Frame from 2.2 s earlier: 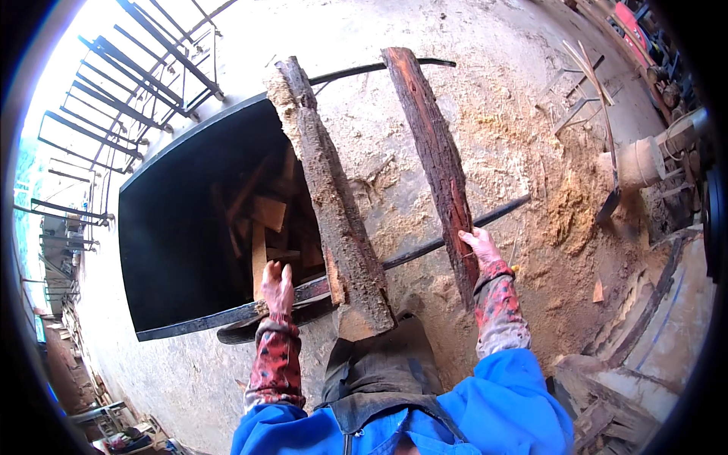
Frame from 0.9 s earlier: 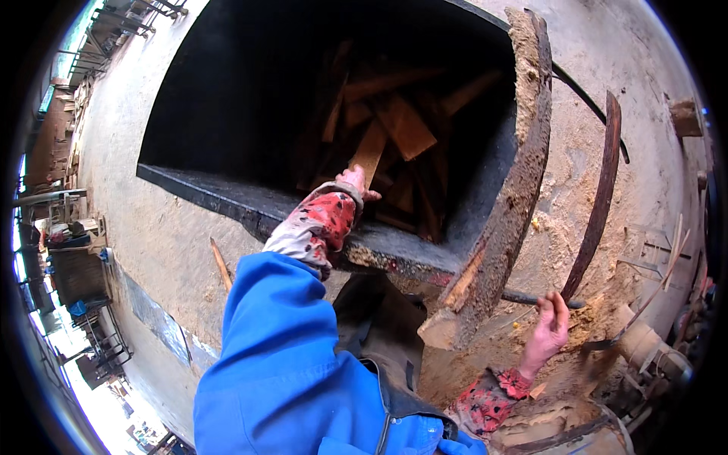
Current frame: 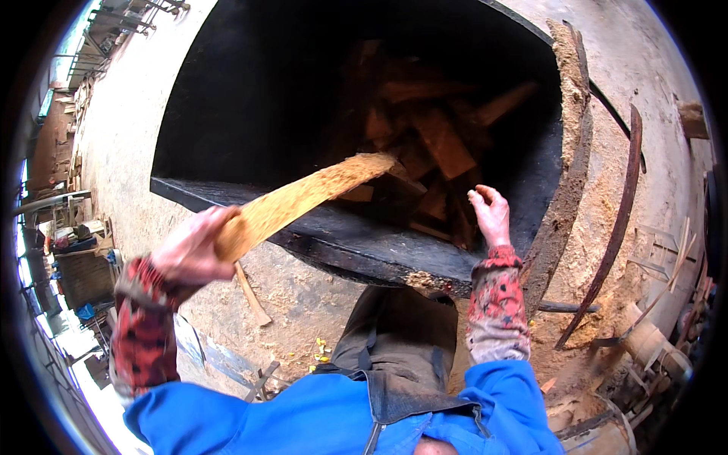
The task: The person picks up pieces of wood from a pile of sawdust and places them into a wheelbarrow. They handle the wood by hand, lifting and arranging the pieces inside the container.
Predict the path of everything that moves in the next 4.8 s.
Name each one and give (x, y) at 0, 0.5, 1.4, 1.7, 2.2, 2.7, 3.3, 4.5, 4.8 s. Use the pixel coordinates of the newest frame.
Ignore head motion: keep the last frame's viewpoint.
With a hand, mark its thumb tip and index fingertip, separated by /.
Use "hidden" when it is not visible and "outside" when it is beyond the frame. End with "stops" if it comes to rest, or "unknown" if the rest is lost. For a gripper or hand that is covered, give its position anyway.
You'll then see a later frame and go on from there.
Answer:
pale sawdust-covered plank: (301, 196) (292, 162) (277, 142) (275, 142) (276, 143) (271, 141) (276, 136) (267, 166) (263, 172)
long tapered plank: (503, 105) (503, 105) (501, 109) (493, 94) (466, 115) (407, 127) stops
sawdust-crusted bark slab: hidden hidden hidden hidden hidden (475, 184) (472, 182) (462, 268) (482, 254)
thin pale wood slab: hidden hidden hidden hidden hidden hidden (451, 171) (473, 235) (510, 219)
left hand: (232, 265)/(241, 212) (242, 291)/(232, 251) (259, 264)/(241, 236) (255, 259)/(242, 232) (252, 263)/(243, 232) (250, 264)/(240, 236) (251, 265)/(245, 236) (247, 251)/(253, 225) (252, 254)/(257, 229)
right hand: (472, 194)/(479, 187) (468, 170)/(484, 163) (498, 115)/(499, 119) (476, 105)/(479, 107) (489, 50)/(492, 54) (456, 201)/(479, 190) (461, 216)/(481, 196) (458, 412)/(499, 376) (464, 414)/(508, 379)

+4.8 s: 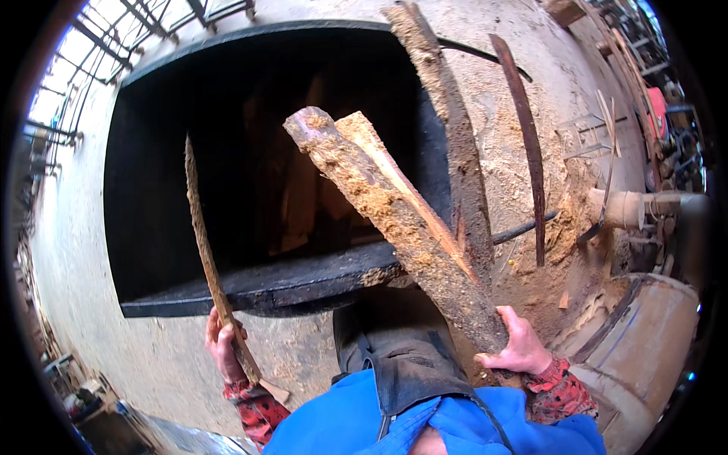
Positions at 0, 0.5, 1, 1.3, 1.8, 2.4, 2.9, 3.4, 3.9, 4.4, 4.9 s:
pale sawdust-covered plank: (205, 256) (342, 185) (462, 181) (473, 178) (467, 195) (451, 179) (451, 189) (451, 187) (454, 187) (482, 199) (487, 192)
sawdust-crusted bark slab: (404, 227) (524, 185) (563, 197) (560, 195) (531, 184) (483, 137) (475, 146) (473, 136) (506, 136) (544, 174) (531, 181)
thin pale wood slab: (404, 188) (509, 156) (574, 139) (574, 132) (533, 124) (484, 108) (477, 123) (473, 101) (481, 75) stops
left hand: (228, 326)/(223, 306) (353, 281)/(355, 235) (476, 247)/(478, 217) (481, 256)/(483, 226) (468, 260)/(466, 239) (463, 263)/(457, 245) (461, 263)/(455, 244) (462, 263)/(455, 245) (463, 265)/(456, 245) (488, 257)/(484, 240) (495, 255)/(487, 243)
right hand: (479, 360)/(496, 310) (525, 315)/(545, 281) (539, 311)/(553, 286) (537, 310)/(550, 285) (526, 257)/(535, 238) (492, 188)/(500, 172) (483, 194)/(490, 175) (485, 194)/(497, 179) (516, 196)/(518, 189) (540, 231)/(545, 224) (531, 255)/(536, 246)

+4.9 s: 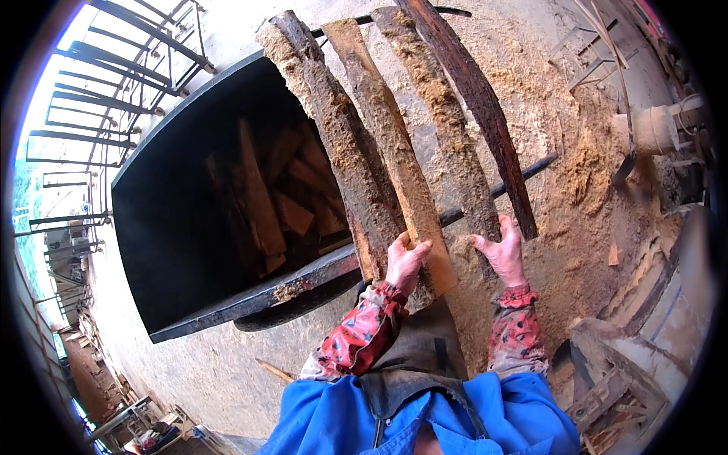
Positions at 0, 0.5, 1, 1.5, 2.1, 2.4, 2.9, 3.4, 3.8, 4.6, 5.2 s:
dark reddish bark slab: (482, 102) (482, 102) (482, 102) (482, 102) (495, 113) (506, 131) stops
pale sawdust-covered plank: (404, 171) (421, 182) (421, 182) (421, 182) (421, 182) (421, 182) (421, 182) hidden hidden hidden hidden
sawdust-crusted bark slab: (452, 136) (391, 111) (361, 116) (358, 107) (358, 107) (358, 107) (358, 107) hidden hidden hidden hidden
left hand: (428, 244)/(422, 230) (407, 272)/(401, 258) (378, 288)/(371, 277) (367, 305)/(368, 296) (329, 326)/(327, 321) (353, 321)/(351, 315) (392, 331)/(393, 324) (504, 430)/(513, 421) unknown
right hand: (471, 237)/(488, 219) (419, 191)/(431, 174) (391, 176)/(403, 155) (490, 292)/(495, 292) (522, 218)/(520, 220) (512, 245)/(510, 248) (419, 370)/(414, 371) (422, 390)/(416, 389) (398, 409)/(393, 405) (385, 418)/(383, 413) (360, 430)/(358, 426)

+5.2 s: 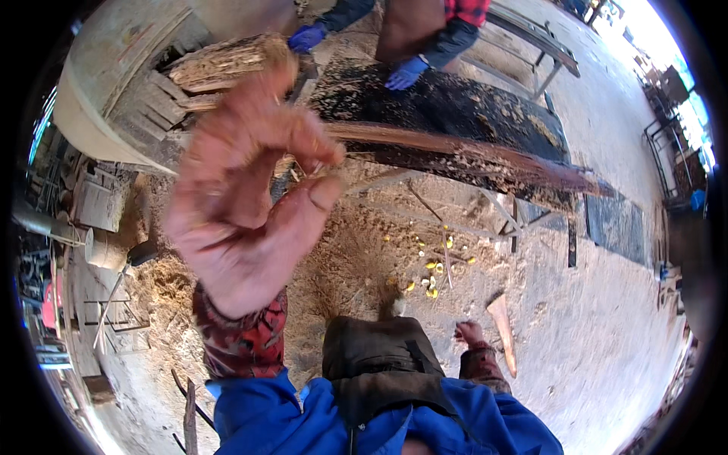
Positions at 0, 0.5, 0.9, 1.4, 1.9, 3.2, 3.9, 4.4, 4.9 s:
long red-brown slab: (455, 150) (455, 150) (455, 150) (451, 152) (456, 149) (498, 169) (470, 172) (462, 178) (447, 185)
long dark bark slab: (478, 174) (478, 174) (478, 174) (478, 174) (478, 174) (493, 179) (463, 178) (442, 178) (432, 214)
left hand: (324, 186)/(292, 101) (339, 284)/(335, 279) (359, 251)/(356, 246) (439, 224)/(435, 223) (469, 204)/(465, 204) (497, 178)/(503, 182) (495, 185)/(494, 188) (489, 193)/(476, 197) (494, 239)/(487, 238)
right hand: (456, 324)/(455, 328) (456, 272)/(461, 269) (475, 211)/(483, 202) (488, 180)/(487, 145) (495, 158)/(494, 149) (543, 162)/(543, 154) (527, 176)/(537, 179) (520, 192)/(528, 202) (510, 214)/(515, 224)

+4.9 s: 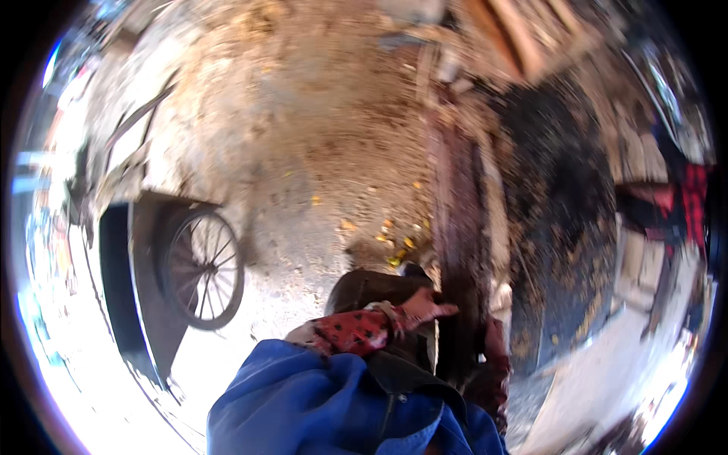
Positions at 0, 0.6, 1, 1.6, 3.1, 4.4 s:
long red-brown slab: (495, 227) hidden hidden (165, 112) (112, 150) (103, 143)
long dark bark slab: (457, 222) (335, 131) (261, 101) (136, 147) (127, 211) (120, 177)
dark bark slab with sawdust: hidden hidden hidden hidden (120, 186) (124, 151)
left hand: (455, 307)/(453, 298) (347, 249)/(361, 245) (274, 177)/(290, 182) (133, 169)/(143, 165) (126, 179)/(131, 176) (112, 172)/(114, 172)
right hand: (489, 313)/(479, 322) (417, 213)/(416, 215) (360, 139)/(367, 147) (183, 89)/(201, 85) (117, 145)/(124, 141) (126, 133)/(133, 135)

